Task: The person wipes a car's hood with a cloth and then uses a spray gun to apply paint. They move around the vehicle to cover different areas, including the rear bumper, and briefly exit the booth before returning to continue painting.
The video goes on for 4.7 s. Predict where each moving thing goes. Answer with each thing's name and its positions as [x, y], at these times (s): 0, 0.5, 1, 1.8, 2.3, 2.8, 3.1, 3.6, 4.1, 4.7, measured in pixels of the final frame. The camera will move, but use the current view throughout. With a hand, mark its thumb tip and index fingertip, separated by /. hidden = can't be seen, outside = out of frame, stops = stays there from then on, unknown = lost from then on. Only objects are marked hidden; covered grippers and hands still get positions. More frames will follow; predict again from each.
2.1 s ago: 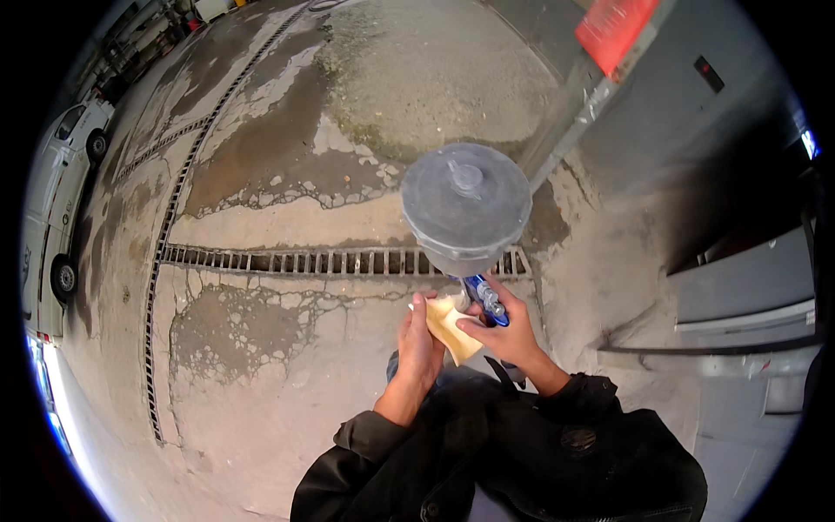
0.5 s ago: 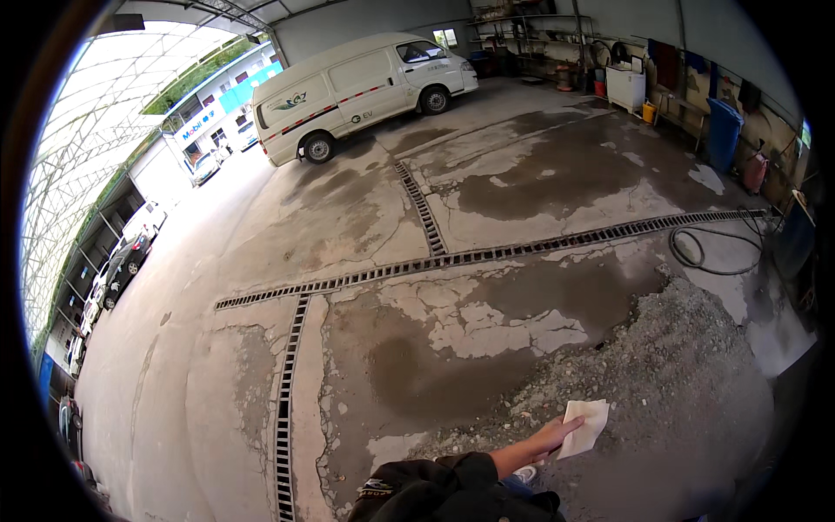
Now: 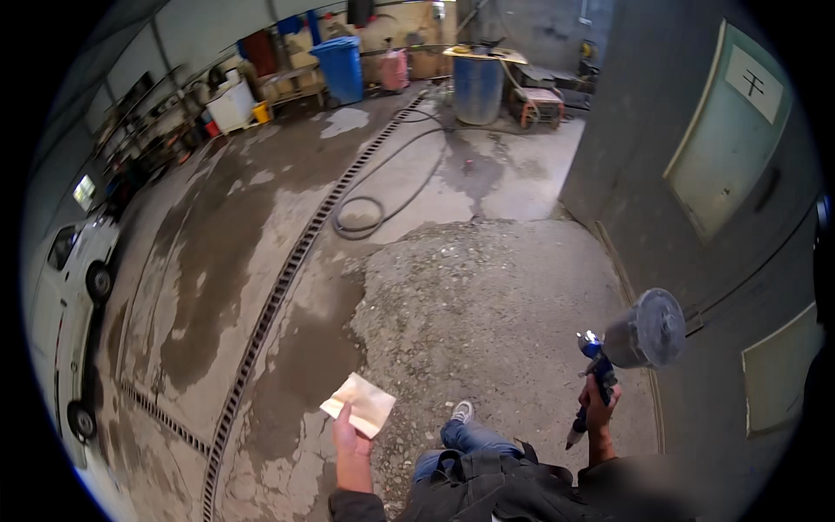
blue spray gun with grey cup: [611, 352] [592, 177] [588, 128] [591, 106] [625, 113] [639, 120] [659, 134] [687, 155] [732, 152] [740, 139]
folded pale yellow cloth: [359, 403] [409, 204] [492, 110] [549, 79] [616, 78] hidden hidden hidden hidden hidden
white booth door: hidden hidden hidden [638, 75] [638, 75] hidden hidden hidden hidden [639, 52]
left hand: [348, 402]/[352, 393] [409, 198]/[409, 200] [491, 105]/[488, 107] [552, 75]/[553, 78] [620, 74]/[624, 76] [677, 118]/[681, 120] [683, 123]/[687, 125] [688, 119]/[690, 120] [679, 109]/[678, 108] [624, 76]/[623, 72]
right hand: [592, 378]/[591, 390] [582, 186]/[584, 192] [579, 130]/[580, 133] [585, 105]/[588, 107] [616, 108]/[619, 113] [630, 116]/[634, 122] [650, 128]/[653, 135] [684, 151]/[685, 154] [724, 146]/[727, 151] [734, 140]/[734, 143]

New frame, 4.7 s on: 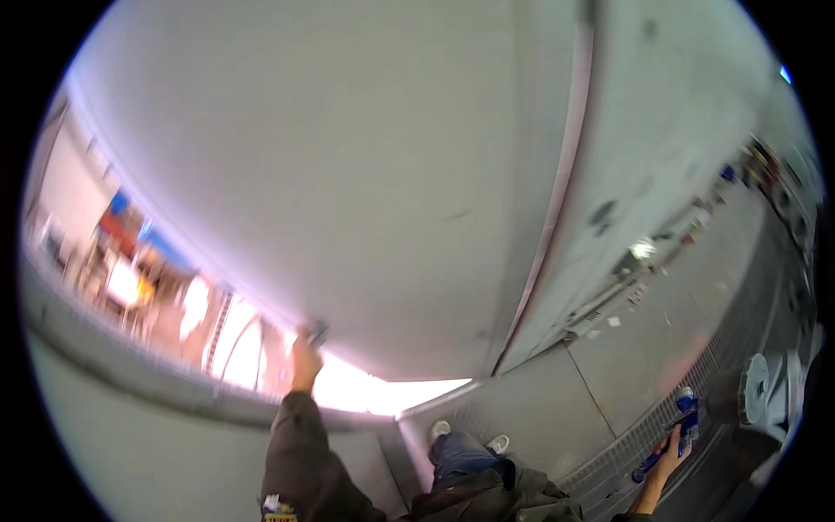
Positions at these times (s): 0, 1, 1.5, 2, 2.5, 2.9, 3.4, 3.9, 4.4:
blue spray gun with grey cup: [705, 408] [439, 401] [408, 396] [390, 383] [404, 374] [426, 380] [491, 479] hidden hidden
folded pale yellow cloth: hidden [306, 459] [305, 456] [304, 453] [318, 447] [314, 448] outside outside hidden
white booth door: [352, 196] [302, 311] [288, 320] [299, 291] [321, 242] [312, 256] [312, 256] hidden hidden
metal sliding door bolt: hidden [175, 400] [175, 400] [175, 400] [197, 383] [215, 366] hidden hidden hidden
left hand: [310, 346]/[309, 330] [334, 431]/[336, 430] [344, 440]/[337, 428] [348, 435]/[338, 422] [360, 429]/[353, 412] [363, 435]/[354, 424] [451, 520]/[446, 498] outside unknown
right hand: [678, 425]/[676, 428] [402, 428]/[419, 408] [367, 407]/[396, 395] [336, 445]/[369, 409] [187, 432]/[184, 426] [355, 467]/[352, 456] outside/[498, 491] outside unknown

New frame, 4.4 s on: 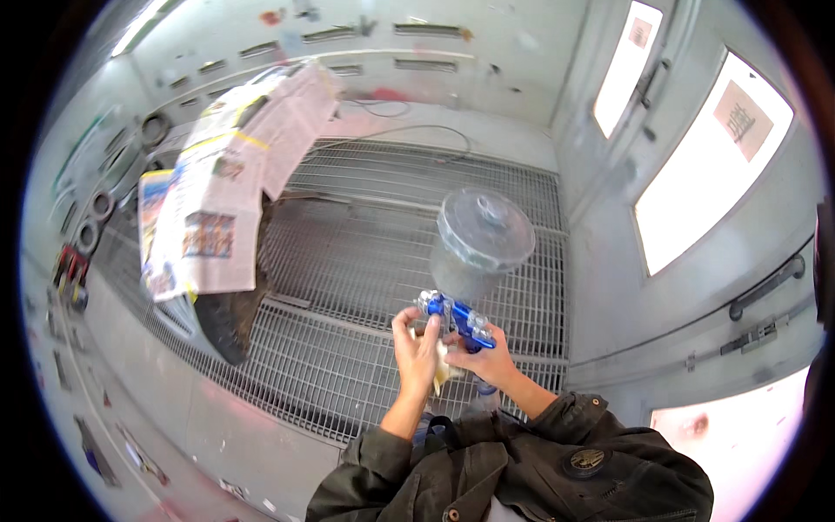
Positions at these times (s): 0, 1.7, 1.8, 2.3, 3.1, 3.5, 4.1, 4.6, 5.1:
blue spray gun with grey cup: [457, 295] [527, 138] [527, 140] [519, 115] outside outside outside [323, 6] [330, 23]
folded pale yellow cloth: [442, 364] [440, 169] [443, 176] [436, 168] [410, 32] [387, 12] [375, 7] [378, 33] [359, 46]
grey air hose with red coupler: [411, 128] [411, 128] [411, 128] [429, 115] outside outside outside outside [352, 5]
left hand: [434, 319]/[417, 309] [437, 163]/[439, 166] [437, 170]/[440, 175] [427, 163]/[427, 169] [400, 27]/[397, 32] [382, 8]/[378, 14] [368, 5]/[366, 12] [374, 34]/[373, 38] [360, 44]/[358, 49]
right hand: [446, 356]/[450, 328] [523, 140]/[525, 142] [523, 139]/[526, 141] [514, 117]/[517, 118] outside/[421, 1] outside outside [335, 9]/[331, 11] [340, 21]/[335, 25]

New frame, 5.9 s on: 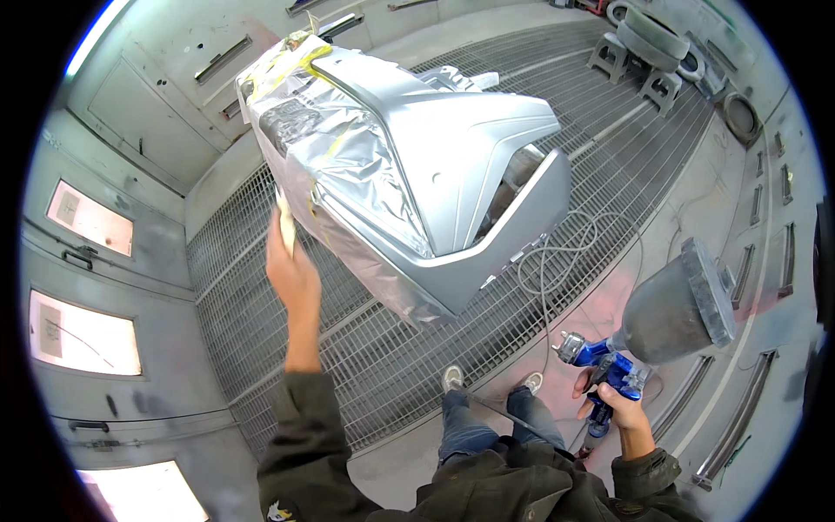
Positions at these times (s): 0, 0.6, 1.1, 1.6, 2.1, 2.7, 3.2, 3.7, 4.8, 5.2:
blue spray gun with grey cup: [613, 350] [633, 353] [639, 348] [640, 340] [654, 309] [657, 253] [660, 189] [624, 93] [533, 16] [519, 17]
folded pale yellow cloth: [286, 224] [440, 276] [457, 268] [540, 201] [519, 185] [384, 171] [535, 127] [401, 232] [308, 89] [387, 107]
grey air hose with red coupler: [544, 320] [587, 290] [627, 279] [616, 262] [613, 244] [586, 234] [565, 190] [595, 155] [544, 141] [556, 99]
left hand: [294, 242]/[287, 224] [439, 293]/[456, 274] [454, 281]/[471, 274] [538, 211]/[542, 209] [522, 209]/[531, 189] [409, 188]/[387, 168] [539, 145]/[543, 132] [409, 213]/[388, 226] [324, 82]/[306, 81] [410, 109]/[389, 95]
right hand: [599, 388]/[586, 368] [628, 373]/[615, 358] [638, 365]/[630, 356] [636, 342]/[628, 337] [649, 315]/[640, 308] [652, 278]/[639, 269] [652, 212]/[639, 193] [638, 108]/[611, 102] [543, 26]/[542, 39] [537, 22]/[513, 28]

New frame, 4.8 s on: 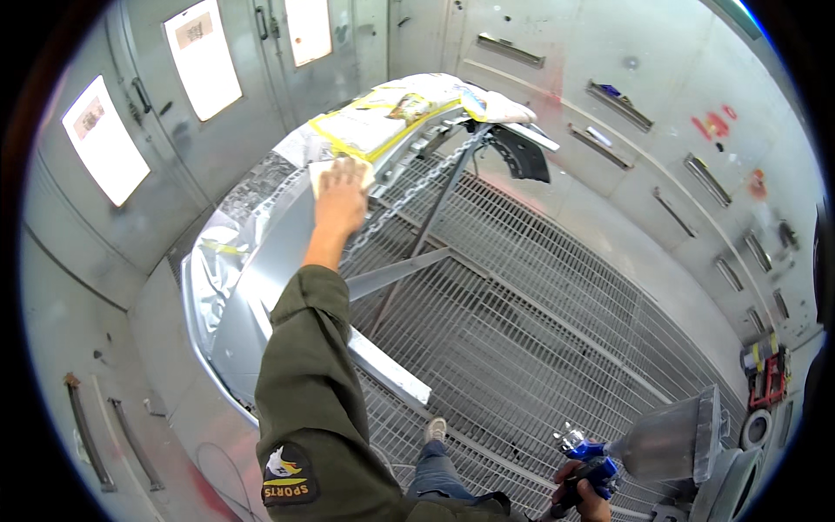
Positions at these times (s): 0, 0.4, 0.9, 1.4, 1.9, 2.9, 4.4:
blue spray gun with grey cup: [608, 452] [603, 426] [601, 468] outside outside hidden outside
folded pale yellow cloth: [339, 177] [280, 292] [378, 470] outside outside hidden outside
grey air hose with red coupler: [224, 463] [393, 504] outside outside outside outside [342, 516]
left hand: [362, 189]/[356, 166] [305, 317]/[310, 286] [404, 483]/[393, 466] outside outside outside outside
right hand: [576, 478]/[559, 473] [586, 465]/[585, 418] [587, 502]/[580, 459] outside outside outside outside

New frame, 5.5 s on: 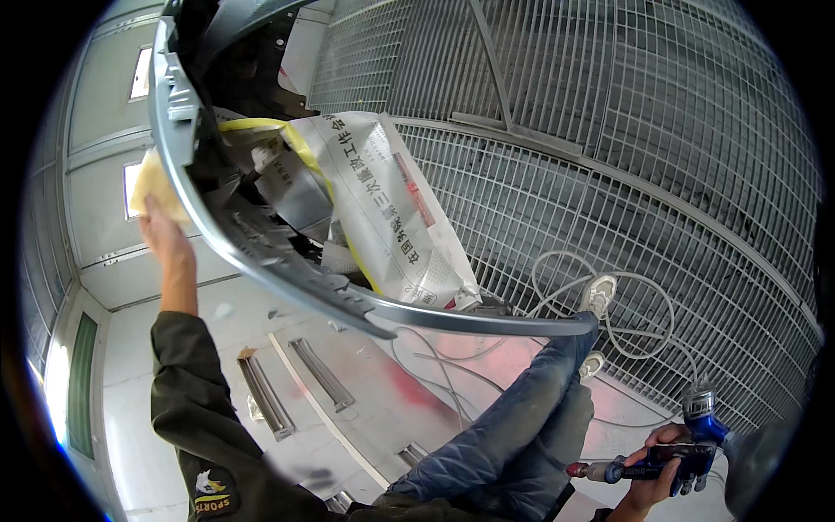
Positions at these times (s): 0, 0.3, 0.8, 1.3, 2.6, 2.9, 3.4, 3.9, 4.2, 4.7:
blue spray gun with grey cup: [711, 437] [703, 469] [683, 511] [659, 502] [582, 364] [599, 363] [681, 425] [550, 462] [463, 404] [335, 300]
folded pale yellow cloth: [157, 189] [222, 188] [214, 169] [318, 363] [467, 455] [461, 450] [459, 435] [428, 428] [406, 422] [397, 412]
grey air hose with red coupler: [522, 326] [504, 357] [504, 386] [513, 410] [503, 372] [502, 374] [493, 393] [463, 372] [435, 371] [393, 375]
left hand: [156, 207]/[167, 196] [238, 204]/[222, 177] [236, 182]/[209, 159] [310, 372]/[327, 349] [481, 441]/[470, 440] [473, 438]/[463, 437] [471, 422]/[466, 417] [443, 421]/[446, 411] [411, 409]/[415, 404] [397, 396]/[401, 396]
right hand: [678, 456]/[671, 428] [663, 485]/[663, 453] outside/[634, 498] [621, 515]/[628, 488] [568, 381]/[567, 365] [591, 380]/[581, 375] [654, 444]/[650, 411] [525, 457]/[540, 444] [446, 406]/[455, 394] [331, 319]/[341, 297]

